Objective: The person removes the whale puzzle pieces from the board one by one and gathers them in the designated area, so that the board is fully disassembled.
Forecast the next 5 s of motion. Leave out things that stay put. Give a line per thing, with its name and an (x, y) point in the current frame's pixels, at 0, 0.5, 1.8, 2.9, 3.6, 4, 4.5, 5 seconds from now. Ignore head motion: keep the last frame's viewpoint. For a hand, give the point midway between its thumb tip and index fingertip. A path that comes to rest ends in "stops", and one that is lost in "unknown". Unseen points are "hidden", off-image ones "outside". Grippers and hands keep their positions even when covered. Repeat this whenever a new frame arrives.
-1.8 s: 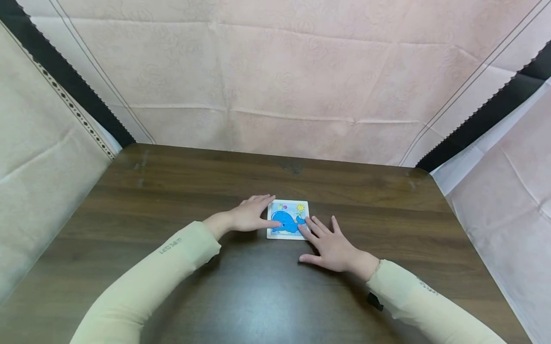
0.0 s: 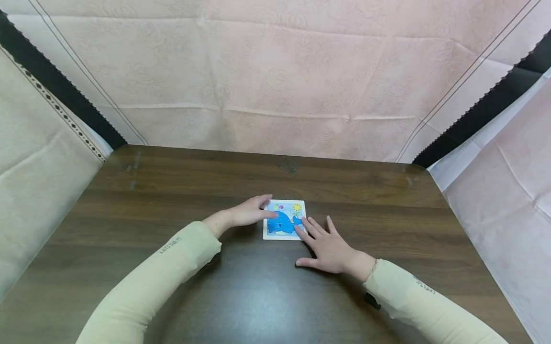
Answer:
left hand: (273, 204) (272, 198) (267, 206) (267, 203) (267, 205) (267, 205) (264, 192) (266, 202)

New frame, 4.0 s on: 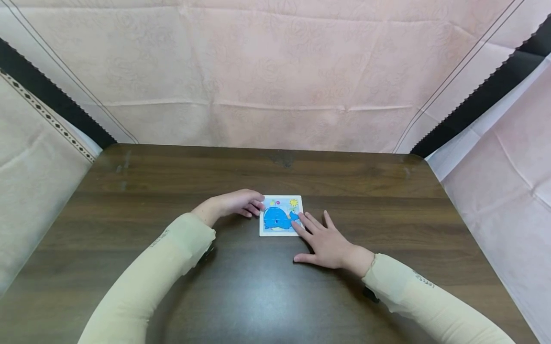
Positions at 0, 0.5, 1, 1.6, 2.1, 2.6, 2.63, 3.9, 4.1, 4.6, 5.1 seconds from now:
left hand: (262, 202) (259, 189) (261, 199) stops
right hand: (290, 240) (290, 240) (290, 222) (290, 221) (290, 221) (289, 214) (288, 214) (293, 209) stops

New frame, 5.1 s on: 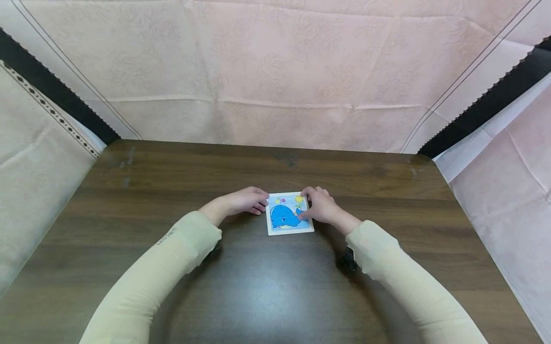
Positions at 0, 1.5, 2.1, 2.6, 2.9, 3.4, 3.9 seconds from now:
right hand: (297, 206) (297, 205) (297, 205) (298, 206) (298, 206) (286, 218) (284, 230)

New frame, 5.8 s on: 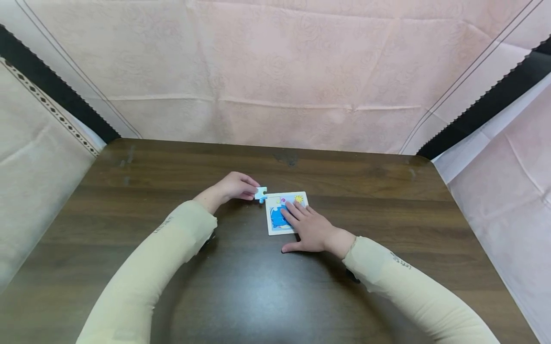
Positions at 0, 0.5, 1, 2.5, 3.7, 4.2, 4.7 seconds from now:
light blue corner puzzle piece: (261, 194) (228, 190) (216, 195) (214, 199) stops
left hand: (256, 189) (225, 185) (212, 191) (274, 196) (281, 197) stops

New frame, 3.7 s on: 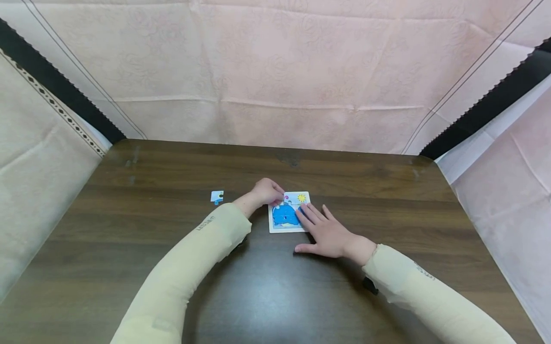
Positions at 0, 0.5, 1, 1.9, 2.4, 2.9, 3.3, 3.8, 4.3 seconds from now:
puzzle piece with pink spot: (289, 199) (289, 199) (289, 196) (255, 187) (241, 191) (240, 194) stops
left hand: (283, 197) (283, 196) (282, 194) (249, 185) (234, 189) (235, 190) (233, 186) (262, 182) (287, 191)

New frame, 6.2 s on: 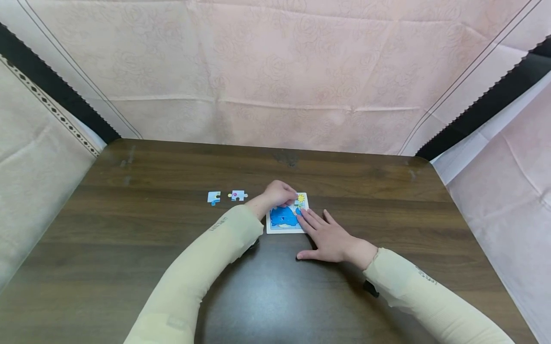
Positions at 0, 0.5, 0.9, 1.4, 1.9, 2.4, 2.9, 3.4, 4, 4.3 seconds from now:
puzzle piece with yellow sun: (300, 199) (295, 193) (286, 188) (270, 188) (259, 191) (258, 193) (258, 193) (258, 193) hidden hidden
left hand: (295, 196) (290, 190) (280, 185) (264, 184) (253, 186) (253, 188) (251, 184) (258, 182) (275, 201) (274, 203)

